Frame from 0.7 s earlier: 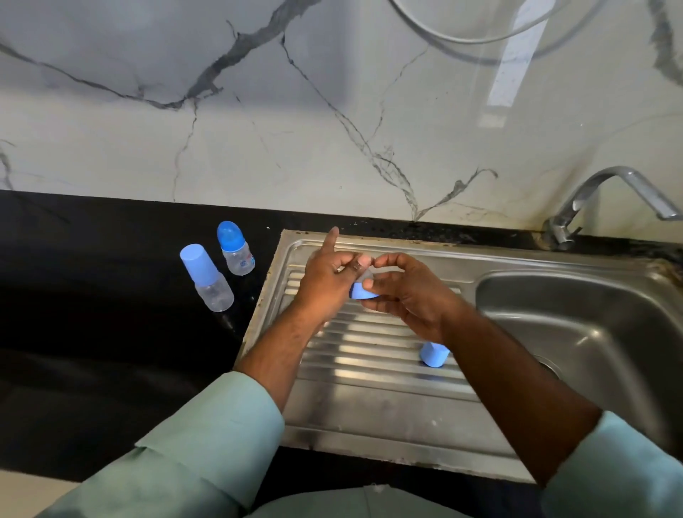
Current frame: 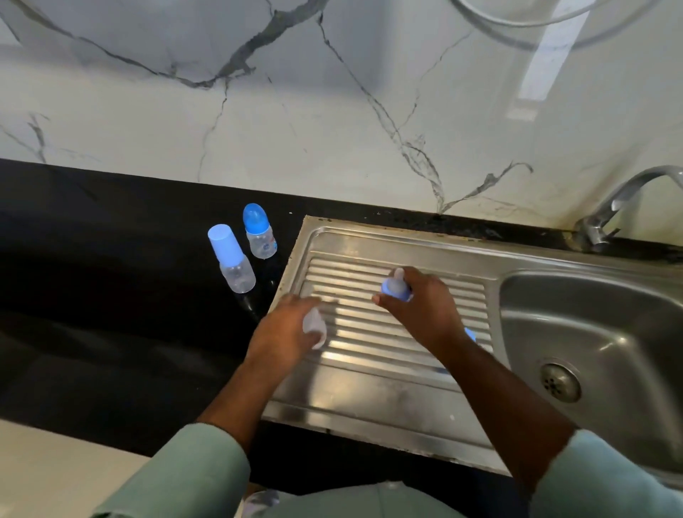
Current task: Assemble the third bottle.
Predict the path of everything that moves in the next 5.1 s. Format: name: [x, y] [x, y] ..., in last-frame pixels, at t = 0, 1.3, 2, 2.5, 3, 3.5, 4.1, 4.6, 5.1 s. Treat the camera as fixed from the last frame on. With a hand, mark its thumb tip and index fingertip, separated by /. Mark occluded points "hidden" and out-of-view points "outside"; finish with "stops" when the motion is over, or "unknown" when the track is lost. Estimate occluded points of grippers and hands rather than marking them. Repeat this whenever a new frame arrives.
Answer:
clear baby bottle body: [315, 327] [312, 301] [340, 305] [367, 314] [405, 321] [383, 321] [326, 302] [309, 300] [277, 297]
blue screw ring with clear nipple: [396, 286] [350, 304] [381, 309] [396, 312] [432, 307] [401, 309] [342, 285] hidden hidden
light blue bottle cap: [470, 335] [470, 335] [470, 335] [470, 335] [470, 335] [450, 345] [422, 268] [335, 277] [287, 267]
left hand: [322, 329]/[322, 292] [311, 268]/[309, 288] [338, 333]/[351, 275] [370, 334]/[369, 289] [408, 346]/[409, 293] [392, 345]/[380, 300] [332, 322]/[329, 282] [323, 327]/[319, 277] [292, 312]/[279, 270]
right hand: [378, 296]/[392, 283] [351, 323]/[345, 288] [375, 286]/[374, 307] [388, 308]/[394, 307] [420, 317]/[430, 304] [448, 354]/[443, 328] [415, 271]/[419, 258] [347, 294]/[330, 263] [282, 272]/[295, 266]

